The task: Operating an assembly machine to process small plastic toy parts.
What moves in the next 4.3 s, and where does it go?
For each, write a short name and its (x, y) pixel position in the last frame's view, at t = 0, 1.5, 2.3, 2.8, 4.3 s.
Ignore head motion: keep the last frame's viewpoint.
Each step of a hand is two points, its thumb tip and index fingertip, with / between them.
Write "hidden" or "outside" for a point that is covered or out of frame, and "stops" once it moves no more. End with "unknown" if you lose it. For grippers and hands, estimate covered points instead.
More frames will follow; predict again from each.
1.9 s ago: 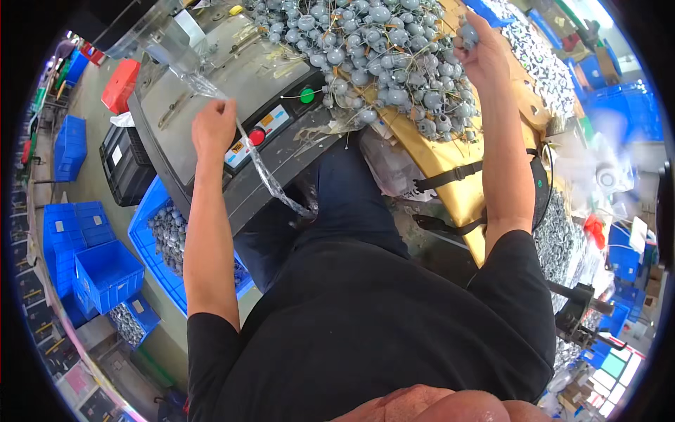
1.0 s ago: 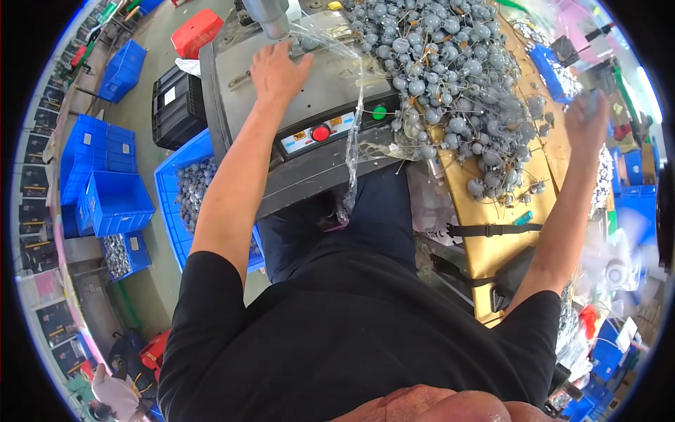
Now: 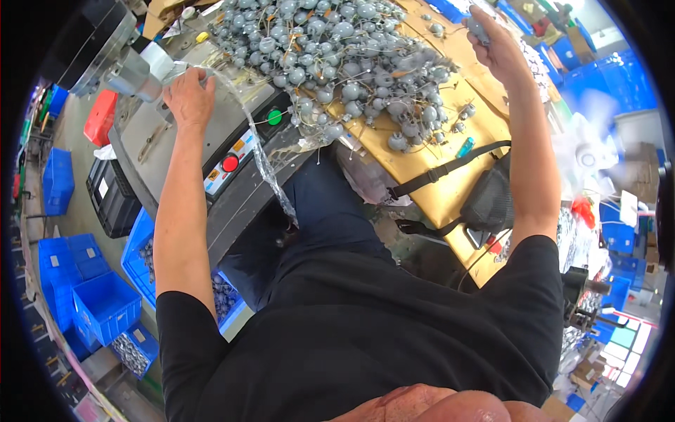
clear plastic film strip: (253, 132) (253, 132) (277, 97) (288, 92) (215, 156)
gray plastic ball part: (478, 31) (162, 125) (171, 100) stops
left hand: (211, 78)/(200, 74) (205, 202)/(172, 200) unknown
right hand: (474, 9)/(473, 26) (171, 118)/(172, 104) (239, 58)/(242, 53) (253, 63)/(260, 57) (316, 99)/(312, 80)

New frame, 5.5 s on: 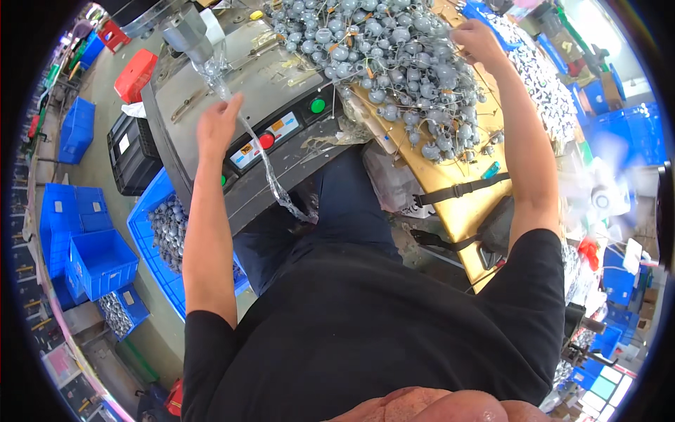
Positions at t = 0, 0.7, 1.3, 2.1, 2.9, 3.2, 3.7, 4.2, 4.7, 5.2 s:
clear plastic film strip: (249, 129) (249, 129) (249, 129) (249, 129) (277, 124) (258, 144) (251, 137) (251, 137) (262, 132) (297, 102)
gray plastic ball part: (212, 70) (217, 66) (181, 141) hidden hidden hidden hidden hidden hidden hidden
gray plastic ball part: (460, 38) (528, 22) (389, 109) (221, 64) stops
gray plastic ball part: hidden hidden hidden hidden hidden hidden hidden (457, 64) (379, 163) (319, 236)
left hand: (242, 96)/(231, 103) (239, 67)/(216, 65) (196, 136)/(174, 131) (229, 185)/(197, 176) (228, 183)/(195, 176) (226, 181)/(196, 177) (223, 182)/(196, 177) (213, 177)/(187, 172) (249, 74)/(244, 83) (237, 68)/(216, 63)
right hand: (457, 31)/(461, 33) (533, 11)/(523, 5) (413, 92)/(411, 81) (237, 61)/(241, 53) (245, 95)/(251, 90) (271, 123)/(277, 121) (331, 104)/(339, 89) (447, 64)/(456, 57) (366, 173)/(370, 161) (306, 249)/(313, 239)

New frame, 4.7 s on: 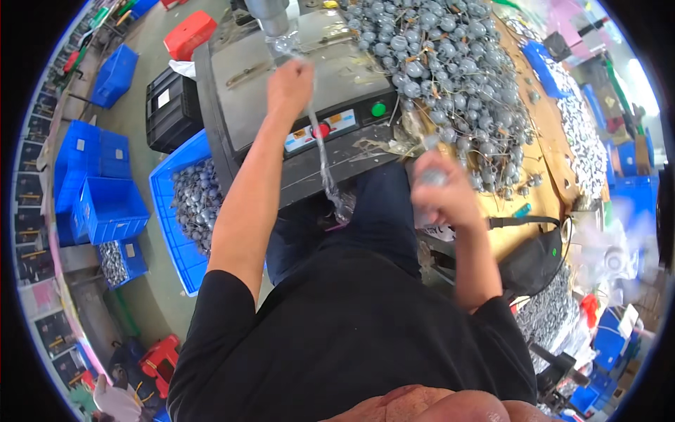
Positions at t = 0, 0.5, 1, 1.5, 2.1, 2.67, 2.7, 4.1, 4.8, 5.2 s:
clear plastic film strip: (314, 121) (358, 100) (358, 100) (358, 100) (358, 96) (304, 121) (308, 123) (360, 112) (360, 112) (362, 98)
gray plastic ball part: (282, 45) (284, 43) (256, 68) hidden hidden hidden hidden hidden hidden hidden
gray plastic ball part: (430, 179) (353, 237) (350, 228) (259, 64) (284, 44) stops
gray plastic ball part: hidden hidden hidden hidden hidden hidden hidden (576, 147) (567, 125) (564, 148)
left hand: (314, 61)/(304, 68) (301, 52)/(279, 42) (269, 70)/(244, 60) (218, 168)/(194, 159) (269, 164)/(235, 150) (265, 162)/(234, 150) (265, 162)/(236, 151) (281, 97)/(265, 90) (329, 66)/(316, 58) (352, 34)/(343, 18)
right hand: (417, 186)/(421, 175) (338, 248)/(345, 239) (361, 232)/(350, 217) (273, 64)/(277, 55) (320, 48)/(323, 38) (308, 117)/(314, 114) (319, 116)/(325, 114) (581, 141)/(579, 135) (574, 109)/(559, 104) (574, 137)/(547, 121)

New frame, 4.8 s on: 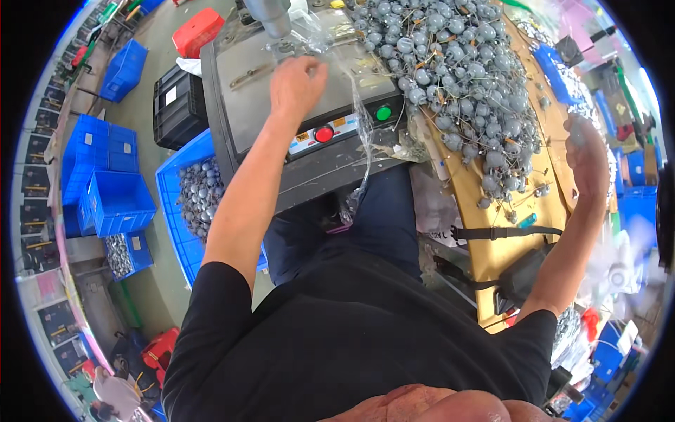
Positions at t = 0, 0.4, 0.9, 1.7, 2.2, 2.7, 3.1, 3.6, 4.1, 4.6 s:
clear plastic film strip: (359, 111) (363, 104) (342, 108) (339, 106) (339, 106) (339, 106) (339, 106) (320, 132) (313, 121) (313, 121)
gray plastic ball part: (575, 135) (570, 163) (529, 189) (268, 63) (285, 46) stops
left hand: (333, 68)/(320, 61) (357, 36)/(347, 20) outside (193, 188)/(181, 180) unknown
right hand: (583, 118)/(568, 113) (581, 150)/(554, 132) (525, 203)/(518, 177) (291, 62)/(295, 53) (310, 50)/(308, 40) (301, 47)/(303, 37) (311, 49)/(314, 41) (297, 102)/(306, 99) (367, 104)/(367, 112) (557, 170)/(563, 175)

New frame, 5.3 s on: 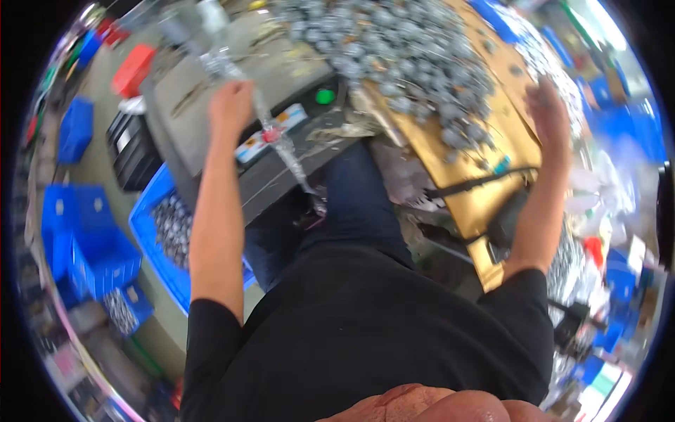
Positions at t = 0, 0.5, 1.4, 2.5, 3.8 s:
clear plastic film strip: (266, 121) (306, 97) (306, 97) (330, 82) (284, 114)
gray plastic ball part: (540, 90) (431, 101) (214, 72) (218, 63) (218, 63)
left hand: (257, 78)/(249, 84) (256, 59)/(238, 57) (160, 205)/(138, 209) (232, 172)/(194, 166) (226, 171)/(197, 162)
right hand: (542, 80)/(535, 89) (443, 86)/(418, 91) (220, 73)/(225, 65) (266, 38)/(270, 40) (492, 135)/(500, 134)

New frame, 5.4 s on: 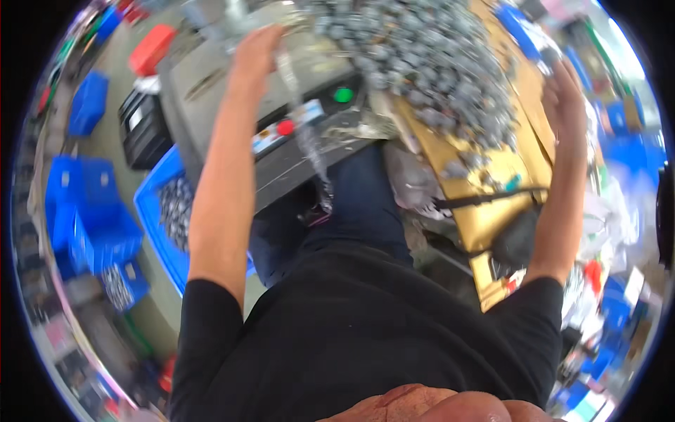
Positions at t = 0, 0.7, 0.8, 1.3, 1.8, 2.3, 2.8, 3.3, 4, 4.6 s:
clear plastic film strip: (295, 105) (290, 83) (290, 83) (290, 83) (290, 83) (316, 90) (278, 120) (278, 120) (278, 120) (283, 103)
gray plastic ball part: hidden (229, 47) (228, 49) (152, 220) hidden hidden hidden hidden hidden hidden
gray plastic ball part: (550, 60) (417, 87) (396, 111) (186, 106) (233, 49) (230, 53) (230, 53) (230, 53) (230, 53) hidden
gray plastic ball part: hidden hidden hidden hidden hidden hidden hidden hidden (496, 140) (555, 89)
left hand: (274, 38)/(280, 36) (246, 47)/(220, 47) (242, 51)/(216, 50) (161, 210)/(142, 215) (237, 169)/(198, 162) (234, 170)/(196, 163) (234, 171)/(197, 165) (229, 168)/(198, 161) (233, 140)/(207, 128) (251, 42)/(249, 48)
right hand: (556, 60)/(546, 52) (447, 88)/(449, 75) (423, 106)/(426, 92) (210, 97)/(212, 86) (247, 44)/(250, 36) (278, 48)/(287, 46) (297, 100)/(299, 102) (332, 124)/(335, 121) (495, 133)/(500, 136) (547, 78)/(549, 88)

